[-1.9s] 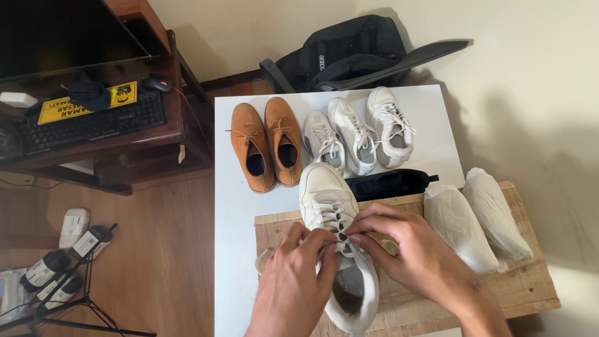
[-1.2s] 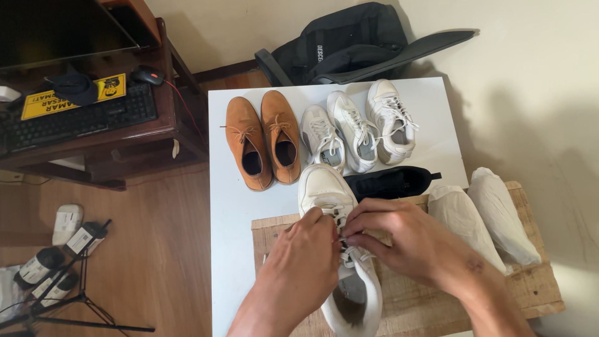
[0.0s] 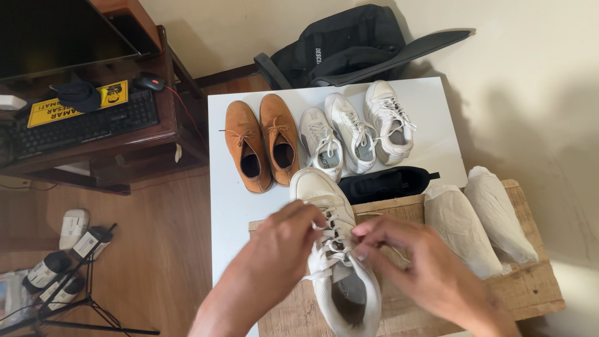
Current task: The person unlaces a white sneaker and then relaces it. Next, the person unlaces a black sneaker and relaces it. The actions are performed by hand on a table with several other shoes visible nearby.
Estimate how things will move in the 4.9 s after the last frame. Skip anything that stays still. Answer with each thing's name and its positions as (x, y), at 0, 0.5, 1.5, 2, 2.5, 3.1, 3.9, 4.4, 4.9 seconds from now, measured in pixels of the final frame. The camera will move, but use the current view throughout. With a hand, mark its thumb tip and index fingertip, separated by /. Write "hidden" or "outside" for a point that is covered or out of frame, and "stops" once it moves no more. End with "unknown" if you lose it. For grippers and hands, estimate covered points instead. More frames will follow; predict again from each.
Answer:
left hand: (317, 233)/(321, 230) (322, 235)/(322, 229) (322, 235)/(316, 237) (321, 243)/(323, 241) (322, 240)/(336, 234) (313, 227)/(318, 224) (299, 227)/(337, 230) (327, 229)/(321, 238) (312, 219)/(321, 235)
right hand: (358, 255)/(357, 251) (338, 232)/(333, 224) (341, 259)/(351, 237) (347, 270)/(364, 246) (345, 268)/(359, 250) (365, 255)/(361, 249) (345, 240)/(339, 230) (351, 270)/(365, 253) (356, 265)/(379, 252)

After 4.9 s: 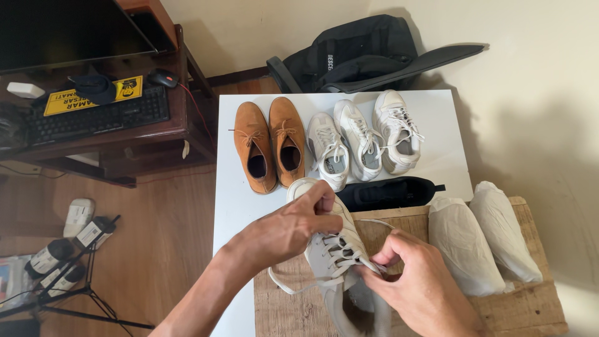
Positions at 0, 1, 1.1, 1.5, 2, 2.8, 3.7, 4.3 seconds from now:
white sneaker with white laces: (343, 259) (340, 258) (340, 259) (340, 258) (339, 256) (331, 260) (327, 261) (326, 266)
left hand: (317, 222)/(325, 238) (322, 220)/(330, 224) (332, 223)/(341, 224) (309, 221)/(329, 229) (303, 226)/(305, 218) (302, 273)/(295, 279) (332, 287)/(276, 268) (324, 282)/(306, 263)
right hand: (357, 271)/(381, 259) (342, 248)/(352, 224) (338, 248)/(348, 227) (340, 249)/(347, 228) (376, 231)/(365, 220) (364, 264)/(356, 257) (349, 279)/(368, 247) (360, 268)/(350, 258)

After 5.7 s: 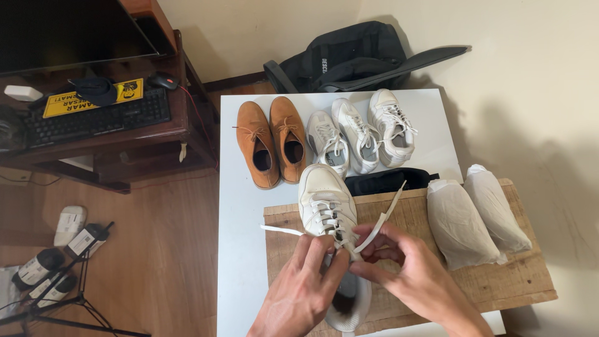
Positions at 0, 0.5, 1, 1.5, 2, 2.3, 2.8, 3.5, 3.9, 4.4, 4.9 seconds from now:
white sneaker with white laces: (334, 242) (335, 246) (335, 248) (332, 249) (324, 248) (321, 246) (322, 246) (329, 243) (327, 248) (334, 250) (336, 255)
left hand: (329, 275)/(342, 249) (331, 265)/(327, 246) (297, 272)/(310, 264) (303, 257)/(298, 261) (286, 232)/(281, 227) (307, 246)/(303, 238) (295, 233)/(289, 243) (323, 242)/(317, 245) (325, 244)/(328, 235) (333, 253)/(334, 236) (348, 266)/(345, 232)
right hand: (353, 271)/(350, 231) (352, 271)/(352, 235) (346, 269)/(352, 241) (354, 260)/(348, 248) (386, 221)/(369, 233) (368, 228)/(355, 221) (346, 258)/(341, 246) (366, 235)/(359, 228) (339, 247)/(332, 249) (347, 232)/(343, 222) (341, 238)/(329, 237)

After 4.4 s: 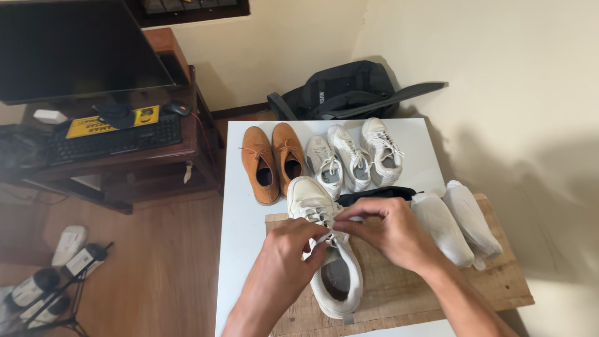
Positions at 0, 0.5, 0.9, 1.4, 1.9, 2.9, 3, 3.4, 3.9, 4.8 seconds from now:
left hand: (325, 244)/(327, 231) (339, 257)/(336, 227) (267, 234)/(280, 251) (273, 237)/(200, 230) (315, 258)/(306, 259) (287, 249)/(281, 282) (293, 238)/(292, 258) (326, 245)/(323, 242) (323, 250)/(320, 242) (321, 265)/(321, 246)
right hand: (338, 230)/(335, 221) (333, 235)/(323, 235) (352, 235)/(350, 229) (359, 258)/(351, 255) (343, 258)/(338, 252) (354, 229)/(343, 234) (353, 235)/(349, 237) (341, 246)/(335, 239) (341, 242)/(337, 244) (345, 251)/(335, 244)

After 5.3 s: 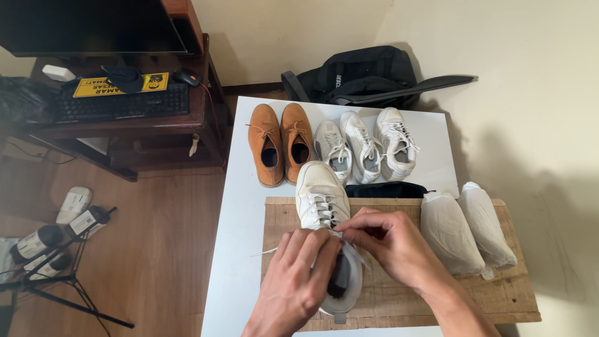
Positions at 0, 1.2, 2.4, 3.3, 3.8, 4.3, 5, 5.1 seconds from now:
white sneaker with white laces: (328, 232) (510, 83) (444, 143) (449, 142) (447, 140) (451, 140) (442, 133) (443, 138)
left hand: (329, 258)/(333, 238) (483, 132)/(476, 87) (422, 162)/(419, 161) (429, 165)/(429, 152) (432, 165)/(422, 160) (436, 174)/(434, 174) (388, 169)/(382, 164) (394, 167)/(387, 162)
right hand: (346, 240)/(337, 234) (496, 140)/(528, 102) (438, 164)/(438, 160) (448, 154)/(447, 147) (448, 165)/(445, 165) (438, 175)/(434, 177) (427, 178)/(425, 168) (414, 187)/(411, 179)

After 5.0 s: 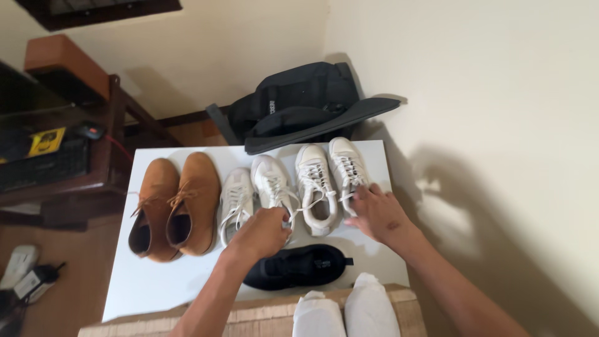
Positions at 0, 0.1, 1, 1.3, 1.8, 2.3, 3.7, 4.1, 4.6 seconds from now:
black sneaker with white sole: (295, 267) (295, 267) (232, 262) outside outside outside outside stops
left hand: (287, 229)/(286, 219) (287, 230)/(285, 221) (197, 246)/(165, 219) (217, 311)/(203, 263) outside/(215, 308) outside/(162, 335) outside outside outside
right hand: (347, 225)/(347, 211) (328, 241)/(330, 226) (324, 291)/(343, 292) outside outside outside outside/(248, 332) (362, 293)/(356, 269) (265, 307)/(268, 287)

